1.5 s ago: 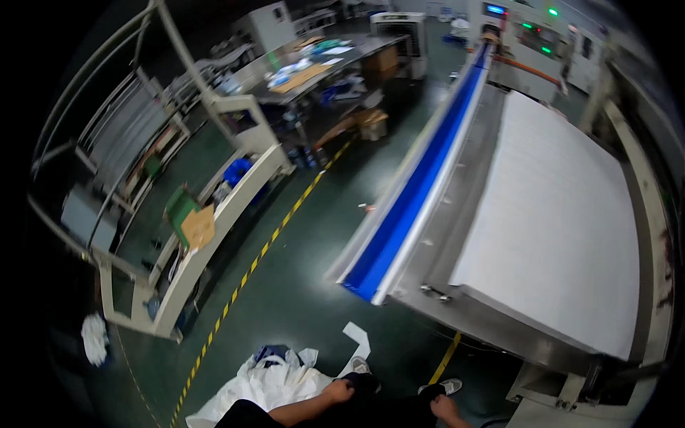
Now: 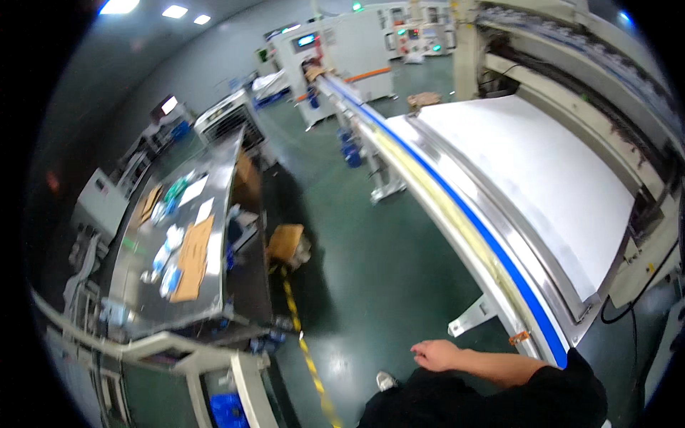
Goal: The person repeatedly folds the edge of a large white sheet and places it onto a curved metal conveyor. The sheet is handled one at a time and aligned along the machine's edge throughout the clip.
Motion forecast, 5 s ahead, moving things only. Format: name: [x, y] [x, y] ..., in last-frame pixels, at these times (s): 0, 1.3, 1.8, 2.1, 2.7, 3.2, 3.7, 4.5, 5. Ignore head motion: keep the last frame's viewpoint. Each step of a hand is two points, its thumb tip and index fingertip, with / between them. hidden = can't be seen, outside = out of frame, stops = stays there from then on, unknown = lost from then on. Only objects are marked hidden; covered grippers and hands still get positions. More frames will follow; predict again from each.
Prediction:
left hand: [349, 410]/[350, 411] [430, 154]/[424, 160] [434, 157]/[430, 165] [437, 155]/[430, 161] [428, 144]/[430, 139] [428, 142]/[431, 138] [423, 123]/[428, 114] [423, 124]/[428, 118] [417, 124]/[422, 121]
right hand: [417, 359]/[415, 351] [492, 217]/[483, 220] [502, 236]/[494, 237] [496, 211]/[491, 218] [435, 118]/[437, 120] [436, 118]/[437, 121] [437, 118]/[438, 120] [437, 119]/[439, 121] [431, 119]/[432, 121]

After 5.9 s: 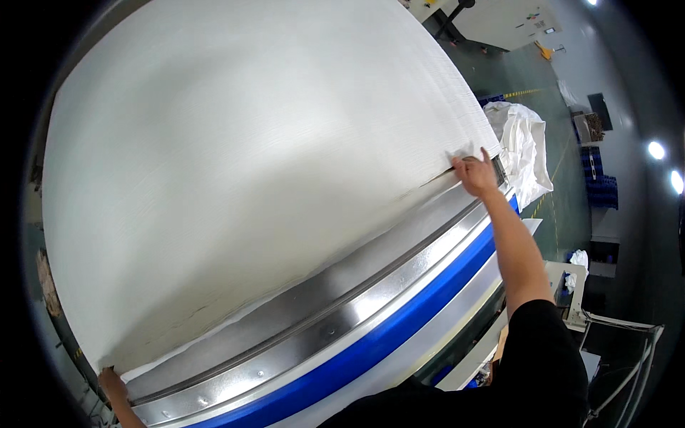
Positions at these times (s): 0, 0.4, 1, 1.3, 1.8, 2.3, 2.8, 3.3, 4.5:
long stack of folded white tissue: [316, 257] [322, 264] [296, 306] [346, 361] [332, 379] [354, 352] [312, 373] stops
left hand: [111, 372]/[111, 369] [114, 382]/[109, 375] [112, 416]/[111, 404] outside outside [160, 414]/[156, 410] [164, 410]/[159, 406] [154, 373]/[141, 367] [139, 377]/[121, 372]
right hand: [455, 161]/[458, 170] [492, 165]/[487, 160] [539, 158]/[529, 149] [536, 205]/[527, 203] [527, 223]/[527, 222] [504, 258]/[499, 250] [466, 272]/[469, 262] [290, 327]/[293, 318] [100, 346]/[102, 340]

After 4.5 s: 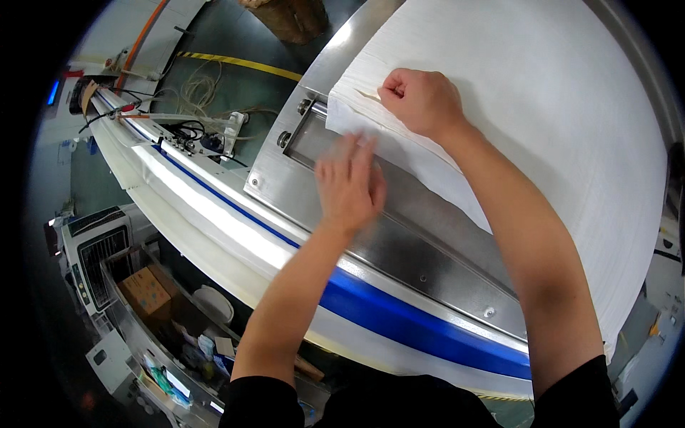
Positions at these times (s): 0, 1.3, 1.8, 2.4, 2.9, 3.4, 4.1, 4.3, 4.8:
long stack of folded white tissue: [444, 177] [445, 181] [447, 192] [477, 235] [511, 274] [500, 280] [442, 348] [433, 352] [411, 342]
left hand: [373, 169]/[374, 137] [346, 137]/[347, 107] [341, 144]/[344, 123] [304, 137]/[315, 119] [256, 102]/[258, 99] [264, 112]/[273, 102] [226, 254]/[232, 249] [228, 253]/[227, 250] [213, 200]/[210, 191]
right hand: [388, 91]/[391, 92] [385, 90]/[393, 90] [380, 100]/[385, 99] [577, 291]/[569, 302] [597, 332]/[593, 335] [599, 351]/[600, 342] [567, 393]/[566, 387] [559, 394]/[558, 391] [552, 396]/[552, 394]

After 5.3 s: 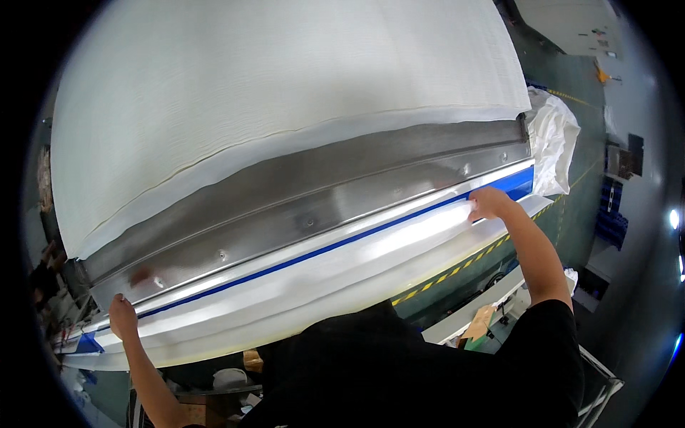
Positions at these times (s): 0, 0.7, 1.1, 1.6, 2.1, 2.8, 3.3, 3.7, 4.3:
long stack of folded white tissue: [305, 276] [151, 340] [151, 340] [151, 340] [151, 340] hidden hidden hidden hidden
long stack of folded white tissue: hidden hidden [121, 212] [116, 213] [136, 205] [290, 156] [330, 152] [286, 170] [319, 290]
left hand: [122, 301]/[118, 297] [119, 256]/[108, 249] [120, 253]/[107, 246] [109, 254]/[93, 246] [96, 255]/[87, 246] [87, 257]/[87, 248] [82, 270]/[79, 264] [69, 285]/[69, 270] [132, 357]/[134, 352]
right hand: [474, 218]/[474, 204] [177, 214]/[185, 206] [76, 220]/[79, 213] [76, 215]/[80, 209] [78, 237]/[79, 230] [463, 98]/[465, 114] [518, 127]/[516, 121] [556, 132]/[549, 119] [539, 202]/[535, 198]

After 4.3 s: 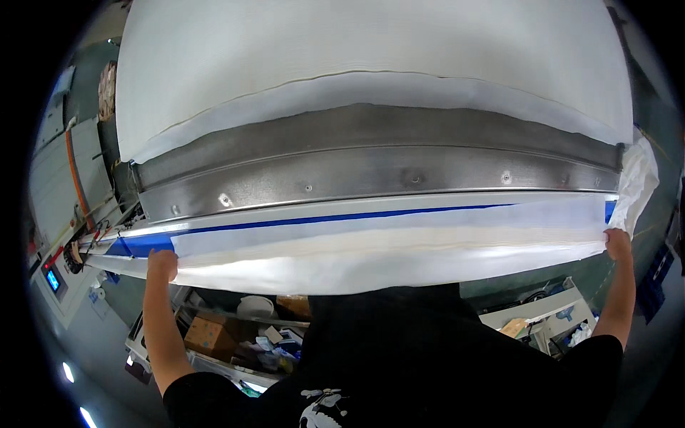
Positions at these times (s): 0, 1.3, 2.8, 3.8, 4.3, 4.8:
long stack of folded white tissue: [391, 248] [398, 219] [157, 250] [157, 250] hidden hidden
long stack of folded white tissue: hidden hidden [202, 115] [188, 119] stops
left hand: [168, 269]/[172, 264] [190, 201]/[187, 195] [188, 161]/[173, 150] [151, 153]/[139, 144] stops
right hand: [610, 238]/[608, 233] [578, 222]/[582, 207] [143, 117]/[149, 111] stops

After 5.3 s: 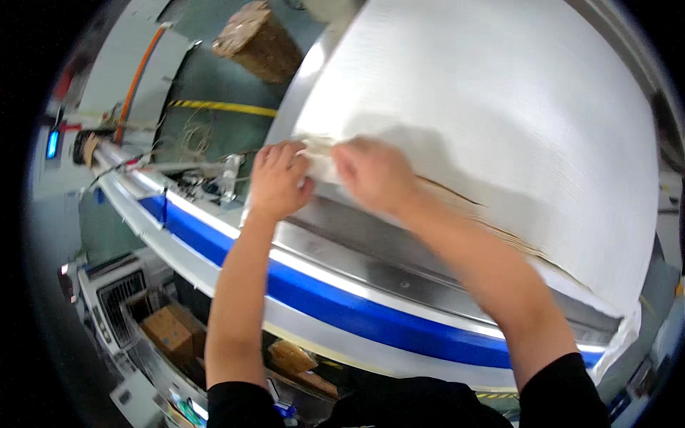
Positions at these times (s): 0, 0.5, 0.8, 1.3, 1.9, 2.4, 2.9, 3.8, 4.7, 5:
long stack of folded white tissue: [444, 214] [504, 253] [538, 270] [535, 280] [530, 325] [474, 359] [464, 356] [385, 326] stops
left hand: [304, 179]/[305, 164] [287, 172]/[297, 156] [256, 150]/[261, 144] [242, 162]/[245, 152] [213, 231]/[227, 220] [246, 282]/[243, 277] [238, 243]/[232, 230] [380, 322]/[374, 320] [405, 328]/[398, 330] [408, 316]/[403, 307]
right hand: [344, 160]/[346, 155] [584, 279]/[578, 289] [612, 297]/[605, 307] [614, 321]/[612, 319] [616, 362]/[617, 352] [585, 376]/[584, 377] [577, 382]/[578, 379] [549, 360]/[549, 367] [550, 354]/[549, 357] [532, 328]/[532, 330]

